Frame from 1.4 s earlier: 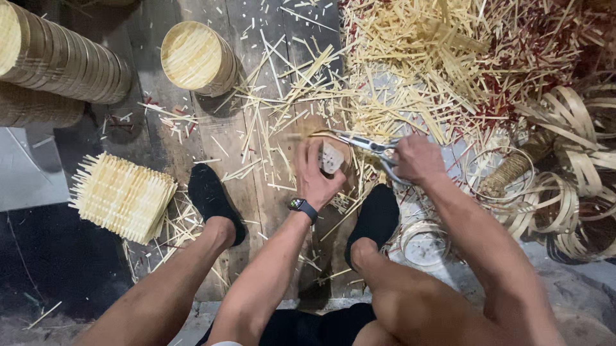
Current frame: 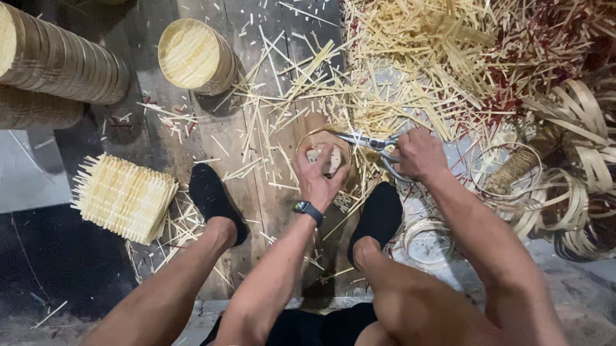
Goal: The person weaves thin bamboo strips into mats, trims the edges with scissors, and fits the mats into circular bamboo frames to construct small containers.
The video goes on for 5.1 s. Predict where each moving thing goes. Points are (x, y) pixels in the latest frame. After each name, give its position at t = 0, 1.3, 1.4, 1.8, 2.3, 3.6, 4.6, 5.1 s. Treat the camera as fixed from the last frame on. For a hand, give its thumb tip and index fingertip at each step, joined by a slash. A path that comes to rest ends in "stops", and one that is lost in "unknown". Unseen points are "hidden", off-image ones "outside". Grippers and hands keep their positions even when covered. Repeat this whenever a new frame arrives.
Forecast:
metal scissors: (378, 145) (381, 143) (397, 138) (423, 130) stops
round wooden mold with block handle: (327, 160) (326, 160) (324, 160) (337, 168) (337, 168) (356, 167) (374, 183) (376, 181)
round woven bamboo tray: (324, 160) (327, 159) (328, 160) (336, 165) (340, 167) (341, 168) (301, 109) (199, 47)
left hand: (341, 168)/(330, 144) (328, 181)/(336, 158) (325, 162)/(318, 137) (323, 140)/(320, 140) (329, 139)/(324, 138) (339, 155)/(339, 147) (296, 145)/(305, 132) (212, 85)/(218, 71)
right hand: (394, 153)/(406, 144) (397, 153)/(409, 147) (404, 151)/(421, 152) (375, 153)/(383, 139) (358, 156)/(362, 157) (349, 175)/(362, 155) (384, 180)/(382, 170) (388, 180)/(382, 170)

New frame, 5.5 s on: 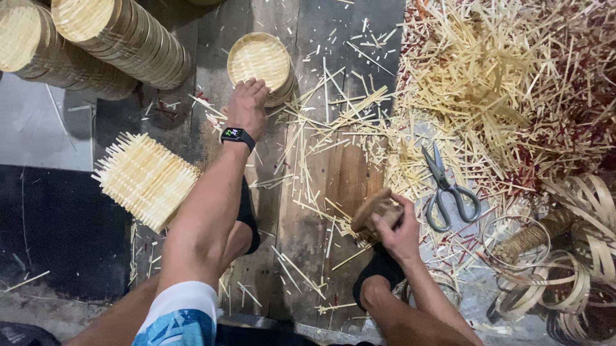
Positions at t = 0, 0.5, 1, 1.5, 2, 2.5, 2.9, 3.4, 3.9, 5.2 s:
round wooden mold with block handle: (376, 212) (342, 202) (329, 207) (329, 207) (329, 207) (329, 207) (329, 207) (329, 207) (329, 203) (336, 187)
round woven bamboo tray: (259, 62) (260, 67) (255, 79) (260, 82) (263, 85) (262, 82) (260, 80) (250, 70) stops
square woven bamboo mat: (145, 179) (145, 179) (145, 179) (145, 179) (145, 179) (145, 179) (145, 179) (145, 179) (145, 179) (166, 162)
left hand: (259, 104)/(268, 87) (227, 85)/(218, 75) (237, 85)/(230, 78) (236, 84)/(232, 79) (229, 82)/(250, 99) (230, 76)/(252, 100) (229, 78)/(248, 99) (240, 121)/(239, 124) (305, 185)/(316, 194) (193, 183)/(190, 177)
right hand: (375, 218)/(392, 197) (342, 211)/(350, 177) (276, 73)/(289, 63) (283, 76)/(289, 73) (288, 75)/(293, 89) (284, 76)/(287, 85) (280, 72)/(286, 81) (369, 212)/(379, 188) (343, 202)/(345, 197) (354, 222)/(354, 225)

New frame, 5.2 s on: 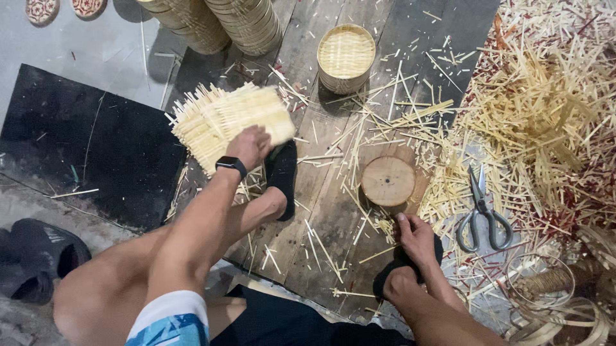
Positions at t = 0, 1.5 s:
square woven bamboo mat: (250, 117) (389, 189)
left hand: (264, 143)/(262, 137) (360, 179)/(352, 169)
right hand: (399, 217)/(395, 220) (411, 196)/(415, 197)

